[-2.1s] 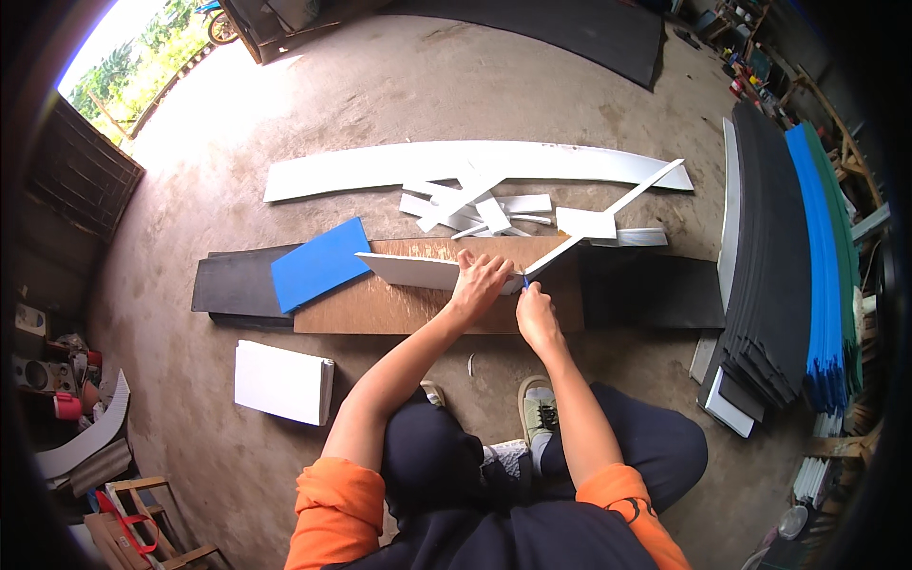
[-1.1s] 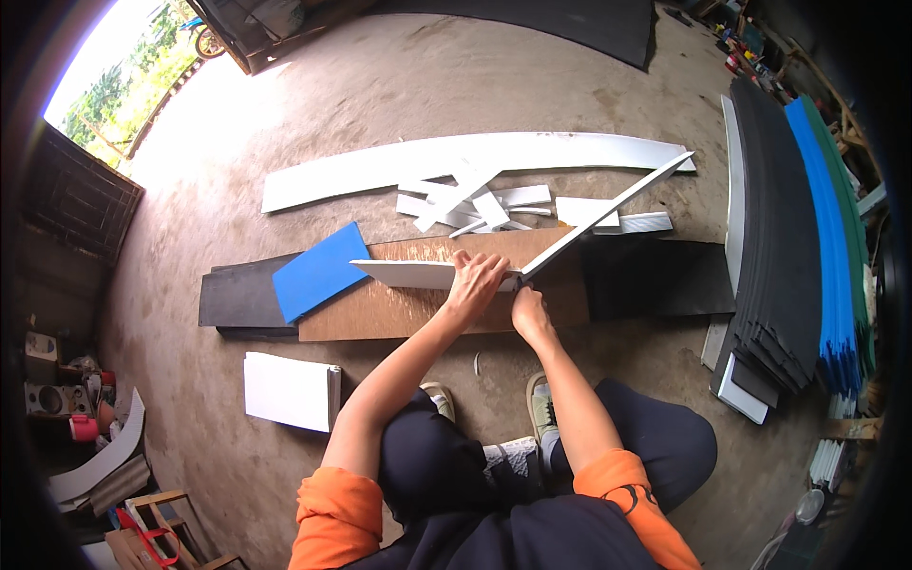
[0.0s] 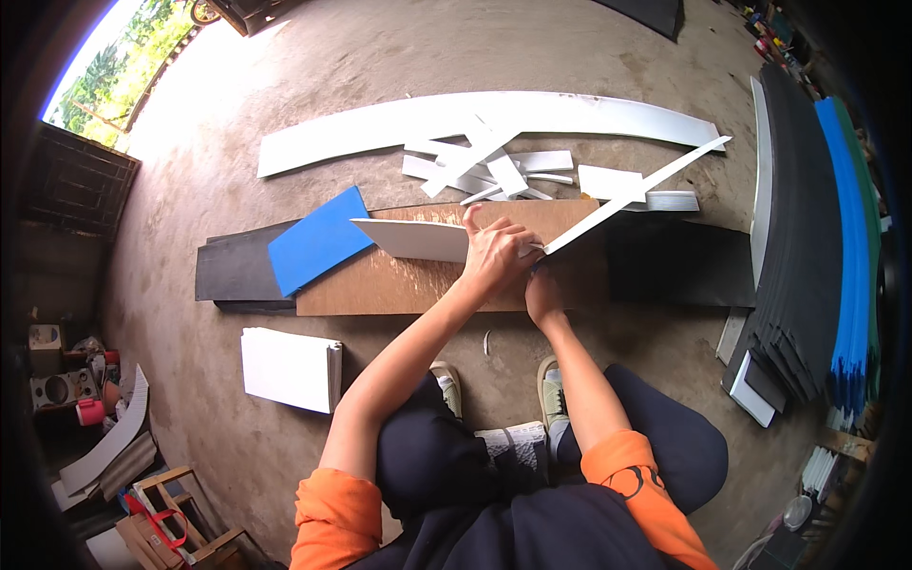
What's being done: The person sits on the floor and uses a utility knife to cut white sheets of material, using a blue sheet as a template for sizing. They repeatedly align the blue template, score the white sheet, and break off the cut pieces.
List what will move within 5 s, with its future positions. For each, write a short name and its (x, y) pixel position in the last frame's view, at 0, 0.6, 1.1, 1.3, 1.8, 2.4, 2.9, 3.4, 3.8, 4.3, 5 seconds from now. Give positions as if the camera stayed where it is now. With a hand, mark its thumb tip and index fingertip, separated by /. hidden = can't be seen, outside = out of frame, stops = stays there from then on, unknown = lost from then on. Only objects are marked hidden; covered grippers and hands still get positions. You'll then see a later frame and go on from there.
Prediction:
blue template sheet: (321, 241) (321, 241) (321, 241) (321, 241) (321, 241) (321, 241) (316, 234) (376, 216) (437, 275) (427, 251) (426, 251)
blue utility knife: (538, 286) (537, 305) (550, 246) (462, 221) (523, 267) (503, 236) stops
smooth white foam panel: (430, 241) (438, 238) (435, 257) (429, 276) (436, 248) (436, 261) (415, 208) stops
textured white foam sheet: (636, 192) (629, 238) stops
left hand: (537, 251)/(536, 247) (528, 235)/(525, 225) (394, 230)/(391, 211) (369, 243)/(362, 219) (376, 295)/(367, 284) (313, 297)/(289, 298) (285, 285)/(274, 282) (330, 271)/(313, 254) (389, 323)/(374, 303) (372, 302)/(365, 282) (377, 310)/(368, 283)
right hand: (534, 273)/(534, 271) (539, 309)/(541, 320) (530, 251)/(552, 244) (485, 229)/(493, 212) (513, 243)/(524, 239) (440, 229)/(450, 202) (367, 216)/(365, 193) (459, 218)/(464, 193) (513, 280)/(522, 254) (501, 255)/(508, 224) (503, 252)/(504, 231)

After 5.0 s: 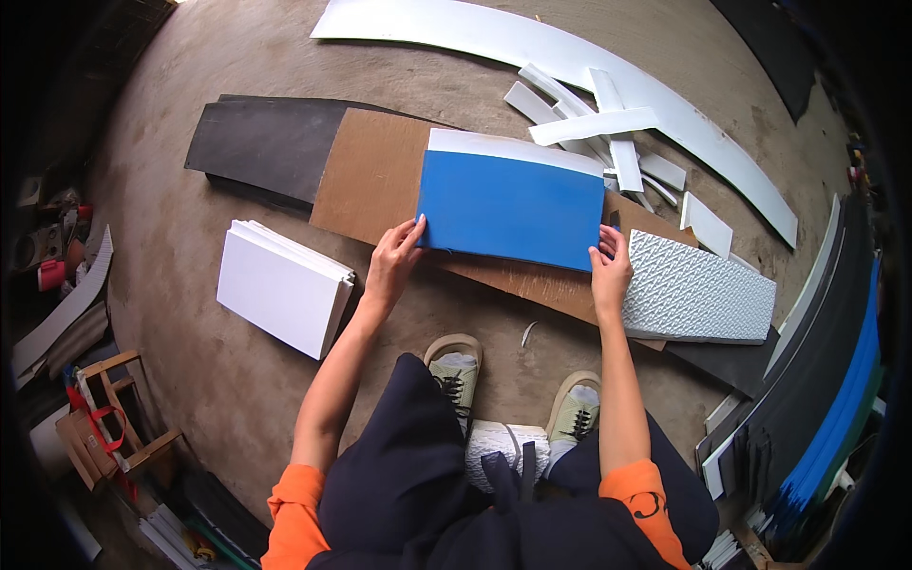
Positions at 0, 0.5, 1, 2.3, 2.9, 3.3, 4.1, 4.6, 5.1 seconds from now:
blue template sheet: (510, 208) (511, 209) (509, 208) (513, 182) (509, 145) (495, 200) stops
blue utility knife: (614, 241) (614, 241) (614, 241) (614, 241) (614, 241) (606, 242) (566, 212) stops
smooth white foam panel: (516, 151) (516, 151) (516, 151) (524, 114) (584, 95) (548, 189) (546, 179) stops
left hand: (419, 252)/(424, 217) (418, 252)/(424, 218) (419, 251)/(423, 219) (416, 205)/(409, 187) (481, 186)/(461, 167) (464, 218)/(458, 205) (463, 240)/(450, 217) (464, 246)/(455, 219) (467, 246)/(448, 199)
right hand: (592, 249)/(603, 228) (590, 249)/(603, 227) (589, 248)/(599, 224) (604, 240)/(612, 221) (587, 267)/(597, 235) (597, 263)/(617, 242) (546, 221)/(558, 215) (552, 223)/(561, 218) (550, 226)/(555, 195)

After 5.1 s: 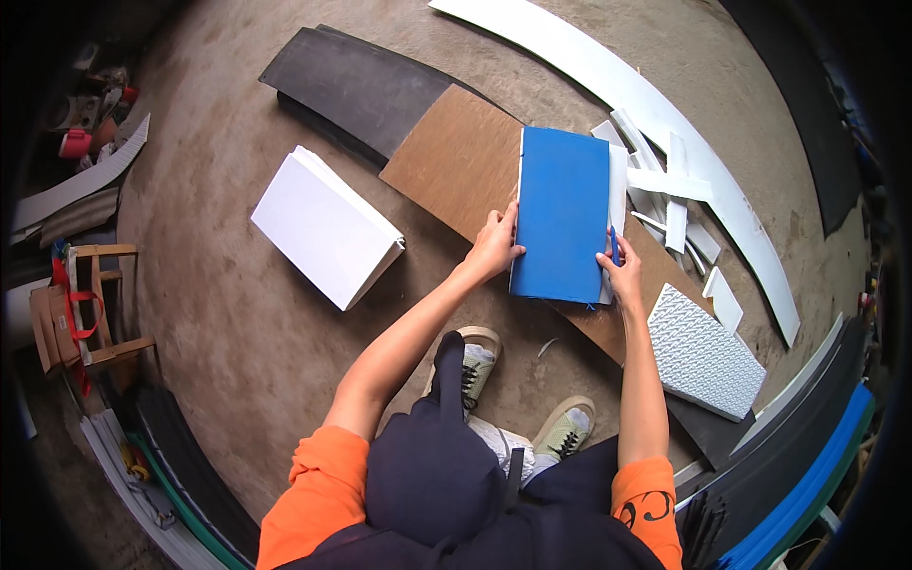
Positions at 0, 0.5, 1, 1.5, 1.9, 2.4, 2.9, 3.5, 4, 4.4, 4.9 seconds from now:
blue utility knife: (614, 247) (612, 246) (616, 243) (620, 243) (625, 248) (651, 207) (634, 173) (613, 312) (657, 172) (642, 190) (608, 316)
left hand: (520, 249)/(517, 202) (527, 215)/(506, 180) (530, 174)/(528, 119) (533, 179)/(564, 140) (552, 303)/(571, 240) (567, 252)/(569, 173) (563, 263)/(572, 178) (568, 264)/(575, 173) (570, 267)/(578, 176) (574, 269)/(589, 182) (574, 267)/(588, 181)
right hand: (597, 257)/(609, 231) (595, 254)/(609, 230) (593, 255)/(606, 230) (590, 252)/(604, 230) (587, 254)/(601, 232) (617, 206)/(619, 204) (605, 165)/(610, 165) (592, 315)/(597, 318) (630, 190)/(636, 196) (608, 178)/(604, 189) (592, 327)/(597, 330)

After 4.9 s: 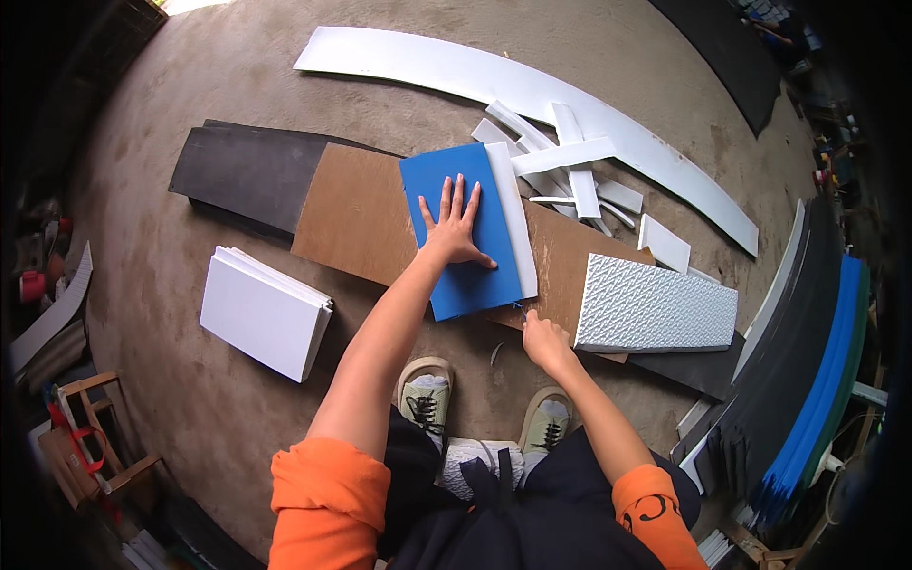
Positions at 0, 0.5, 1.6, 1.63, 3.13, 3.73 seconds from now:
blue utility knife: (526, 313) (501, 167) (555, 264) (550, 259) (692, 314) (626, 302)
smooth white foam panel: (513, 218) (513, 218) (513, 218) (513, 218) (541, 262) (536, 267)
right hand: (529, 322)/(536, 323) (496, 157)/(501, 161) (542, 252)/(553, 253) (537, 249)/(548, 247) (692, 311)/(689, 298) (623, 318)/(628, 313)

